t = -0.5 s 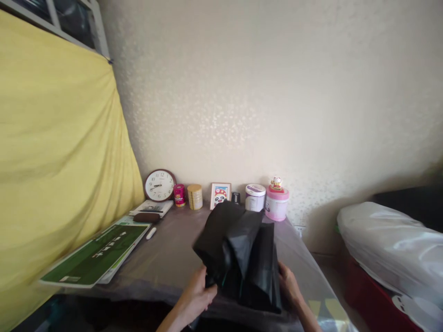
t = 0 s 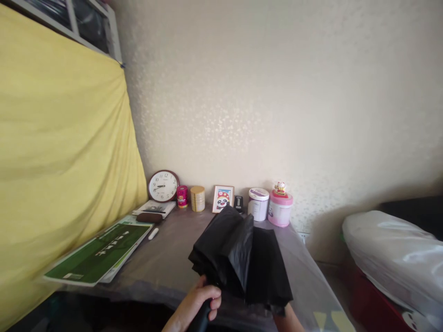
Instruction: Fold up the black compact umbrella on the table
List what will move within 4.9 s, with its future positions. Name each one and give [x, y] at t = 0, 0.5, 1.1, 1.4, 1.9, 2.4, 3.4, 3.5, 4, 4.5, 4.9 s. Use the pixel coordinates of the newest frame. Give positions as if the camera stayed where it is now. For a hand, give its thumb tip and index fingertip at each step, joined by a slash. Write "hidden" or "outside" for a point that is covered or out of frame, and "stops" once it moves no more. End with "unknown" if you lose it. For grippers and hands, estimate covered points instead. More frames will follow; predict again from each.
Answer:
black compact umbrella: [235, 256] [241, 265] [247, 274] [247, 273] [251, 276] [249, 277] [249, 276] [249, 276] [251, 277] [251, 277] [248, 275]

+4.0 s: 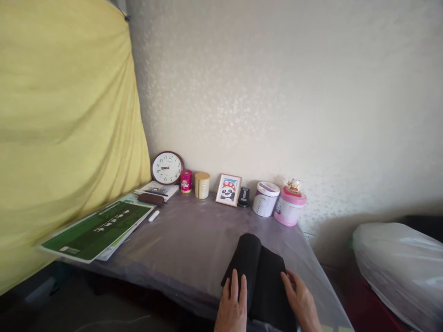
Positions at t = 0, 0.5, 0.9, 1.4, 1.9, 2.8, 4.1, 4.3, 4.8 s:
left hand: [234, 310]/[243, 276] outside/[243, 276] outside/[244, 277] [239, 321]/[242, 280] [235, 321]/[235, 282] [240, 319]/[244, 277] [233, 312]/[235, 269] [233, 313]/[236, 270] [233, 316]/[236, 273]
right hand: [284, 273]/[284, 271] [276, 273]/[275, 269] [262, 262]/[261, 258] [246, 249]/[245, 245] [237, 251]/[238, 245] [236, 261]/[229, 261] [280, 262]/[276, 269] [278, 260]/[277, 265] [257, 243]/[254, 248]

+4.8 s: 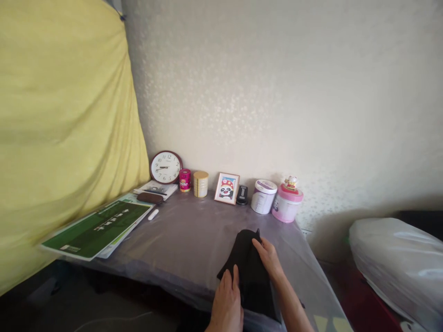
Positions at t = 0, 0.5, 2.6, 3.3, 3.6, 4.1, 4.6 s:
left hand: [232, 309]/[234, 267] [238, 307]/[233, 270] [231, 316]/[236, 265] [231, 316]/[235, 266] [233, 319]/[235, 267] [231, 315]/[233, 271] [243, 315]/[244, 270]
right hand: [254, 239]/[252, 244] [243, 240]/[244, 237] [277, 257]/[272, 261] [268, 248]/[265, 256] [252, 237]/[251, 238] [242, 241]/[244, 237] [237, 248]/[232, 245]

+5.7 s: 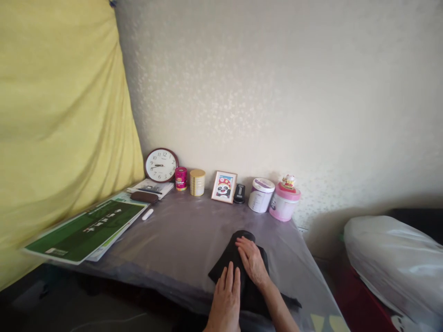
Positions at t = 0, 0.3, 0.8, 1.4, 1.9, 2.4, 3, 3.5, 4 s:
left hand: [229, 325]/[237, 271] [227, 316]/[234, 267] [223, 305]/[230, 261] [223, 305]/[227, 262] [224, 305]/[226, 262] [223, 307]/[228, 263] [225, 314]/[228, 270] [223, 308]/[227, 275] [220, 297]/[234, 266]
right hand: [241, 248]/[236, 244] [273, 251]/[268, 250] [265, 249]/[264, 260] [260, 260]/[256, 253] [278, 270]/[274, 269] [264, 253]/[262, 257] [237, 236]/[237, 234] [231, 241]/[229, 241] [232, 252]/[226, 250]

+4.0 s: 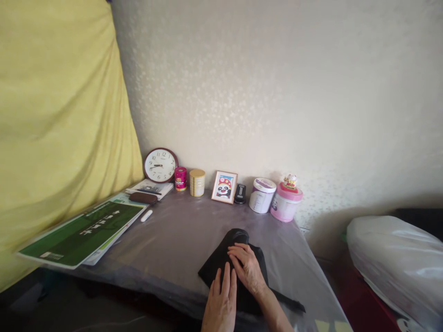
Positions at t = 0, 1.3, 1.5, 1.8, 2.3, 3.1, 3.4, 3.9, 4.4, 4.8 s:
black compact umbrella: [238, 267] [243, 268] [257, 267] [251, 266] [248, 266] [253, 275] [250, 274] stops
left hand: [221, 301]/[235, 269] [219, 297]/[225, 250] [222, 292]/[226, 249] [229, 299]/[228, 257] [228, 310]/[225, 261] [229, 318]/[233, 266] [228, 321]/[234, 268] [233, 315]/[233, 278] [234, 314]/[239, 285] [228, 310]/[240, 271]
right hand: [233, 255]/[226, 253] [273, 252]/[267, 251] unknown

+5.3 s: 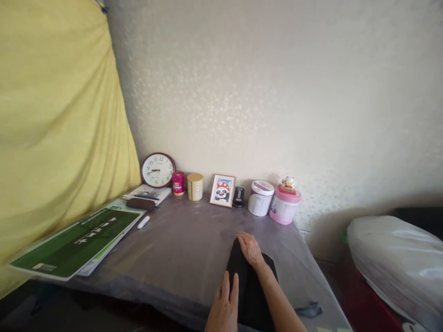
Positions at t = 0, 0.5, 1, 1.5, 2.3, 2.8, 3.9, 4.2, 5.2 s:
left hand: [221, 317]/[235, 275] [222, 321]/[234, 275] [222, 322]/[235, 277] [221, 323]/[234, 276] [223, 321]/[228, 274] stops
right hand: [241, 237]/[236, 237] [276, 265]/[273, 271] [269, 262]/[269, 266] [254, 245]/[251, 250] [240, 242]/[242, 238] [231, 243]/[234, 238] [235, 238]/[230, 241] [237, 245]/[232, 243] [262, 261]/[261, 267]

